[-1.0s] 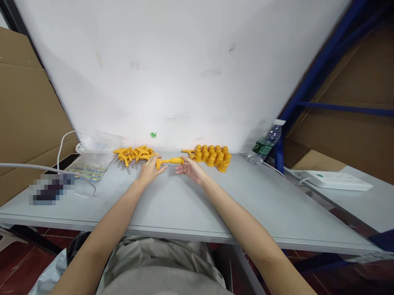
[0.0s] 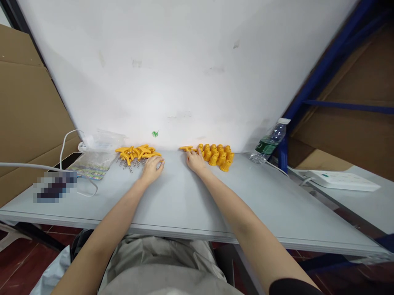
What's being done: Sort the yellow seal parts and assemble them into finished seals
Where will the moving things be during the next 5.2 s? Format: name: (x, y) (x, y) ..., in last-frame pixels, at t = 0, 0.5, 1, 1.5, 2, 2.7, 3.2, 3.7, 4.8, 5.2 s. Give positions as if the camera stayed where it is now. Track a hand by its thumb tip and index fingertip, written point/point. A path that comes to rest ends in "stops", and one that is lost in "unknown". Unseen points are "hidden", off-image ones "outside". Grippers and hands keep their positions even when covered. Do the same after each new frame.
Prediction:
yellow plastic sleeve: (225, 166) (225, 166) (225, 166) hidden hidden (215, 170) (200, 168) (199, 167) (191, 169) (185, 164)
left hand: (162, 163)/(165, 161) (158, 160)/(158, 153) (159, 170)/(162, 161) (160, 172)/(163, 162) (160, 172)/(162, 162) (160, 171)/(162, 161) (152, 167)/(159, 158) (147, 167)/(153, 162) (153, 163)/(155, 158) (154, 164)/(156, 159)
right hand: (189, 157)/(187, 153) (190, 158)/(187, 156) (192, 155)/(193, 154) (216, 161)/(222, 151) (217, 166)/(222, 155) (214, 164)/(216, 161) (197, 171)/(201, 170) (196, 170)/(196, 168) (191, 172)/(190, 164) (184, 167)/(183, 162)

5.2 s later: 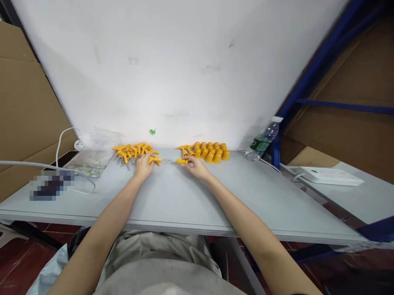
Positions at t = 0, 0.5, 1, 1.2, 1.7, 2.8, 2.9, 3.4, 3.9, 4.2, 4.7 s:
yellow plastic sleeve: (182, 161) (173, 160) (175, 159) (174, 160) stops
left hand: (151, 161)/(154, 157) (153, 161)/(155, 156) (159, 163)/(159, 157) (158, 164)/(159, 157) (157, 160)/(159, 156) (158, 159)/(158, 154) (158, 158)/(158, 155) (158, 157)/(158, 156) (158, 156)/(159, 157) (159, 156)/(159, 157) (156, 154)/(159, 158)
right hand: (181, 165)/(180, 160) (171, 161)/(171, 157) (174, 159)/(175, 155) (173, 161)/(174, 155) (177, 153)/(176, 160) (174, 156)/(173, 157) (174, 157)/(173, 156) (176, 157)/(175, 157) (176, 158)/(175, 155) (177, 154)/(177, 161) (175, 158)/(174, 154)

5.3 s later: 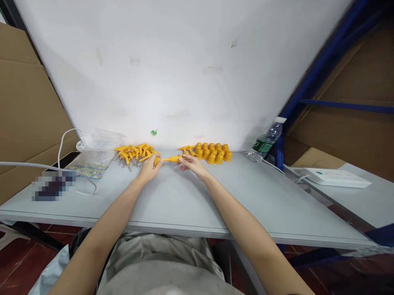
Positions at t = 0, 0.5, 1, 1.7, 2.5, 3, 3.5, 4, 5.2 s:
yellow plastic sleeve: (174, 159) (175, 160) (176, 159) (175, 149) (180, 152) (183, 154) stops
yellow T-handle with metal spiral: (158, 161) (159, 161) (160, 162) (163, 149) (179, 147) stops
yellow plastic sleeve: (211, 158) (211, 158) (211, 158) (211, 158) (211, 158) (211, 158) (210, 158) (209, 157) (193, 162)
left hand: (162, 160)/(161, 158) (164, 162)/(162, 158) (165, 164)/(162, 158) (158, 162)/(156, 150) (160, 165)/(160, 153) (160, 165)/(161, 154) (161, 166)/(162, 155) (161, 167)/(163, 156) (153, 163)/(159, 159)
right hand: (178, 158)/(176, 156) (178, 154)/(181, 163) (179, 152)/(181, 160) (170, 149)/(173, 148) (177, 158)/(180, 149) unknown

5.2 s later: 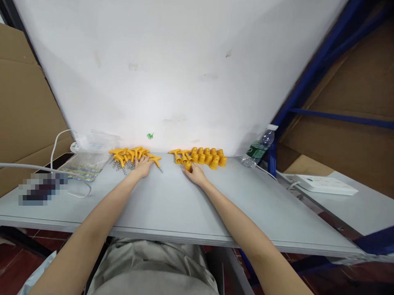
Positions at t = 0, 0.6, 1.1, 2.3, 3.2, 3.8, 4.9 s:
yellow plastic sleeve: (188, 166) (180, 165) (167, 164) (168, 164) (171, 164) (171, 162) (170, 160)
yellow T-handle with metal spiral: (142, 153) (142, 150) (142, 157) (144, 158) (153, 163) stops
left hand: (149, 167)/(155, 163) (145, 149)/(146, 147) (145, 156)/(140, 155) (144, 156)/(140, 158) (154, 164)/(155, 161) stops
right hand: (183, 169)/(187, 169) (182, 170)/(180, 166) (168, 168)/(165, 163) (167, 167)/(166, 161) (175, 155)/(176, 168) (177, 153)/(174, 168) (173, 162)/(172, 157)

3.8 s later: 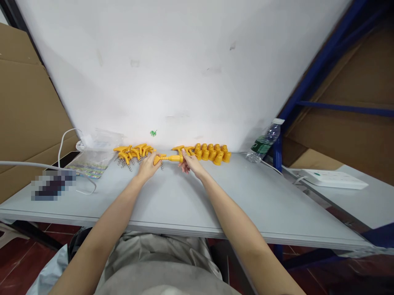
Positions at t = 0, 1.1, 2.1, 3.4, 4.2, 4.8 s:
right hand: (180, 149)/(178, 164) (177, 158)/(175, 153) (176, 157)/(175, 154) (175, 156)/(174, 155) (176, 153)/(178, 158) (176, 150)/(178, 156)

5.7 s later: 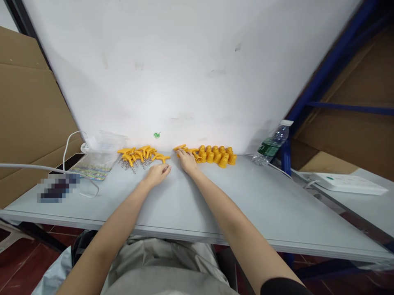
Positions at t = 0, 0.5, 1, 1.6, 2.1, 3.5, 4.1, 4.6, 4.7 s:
yellow plastic sleeve: (223, 162) (223, 162) (223, 162) (223, 161) (222, 165) (197, 171) stops
left hand: (170, 167)/(167, 174) (171, 169)/(168, 175) (169, 171)/(170, 175) (170, 171)/(170, 175) (170, 171)/(170, 175) (155, 147)/(161, 144) (163, 163)/(167, 163) (155, 167)/(160, 165) (157, 167)/(162, 163)
right hand: (182, 157)/(176, 152) (176, 161)/(174, 155) (196, 157)/(196, 150) (216, 167)/(217, 161) (220, 167)/(217, 162) (195, 162)/(201, 171) stops

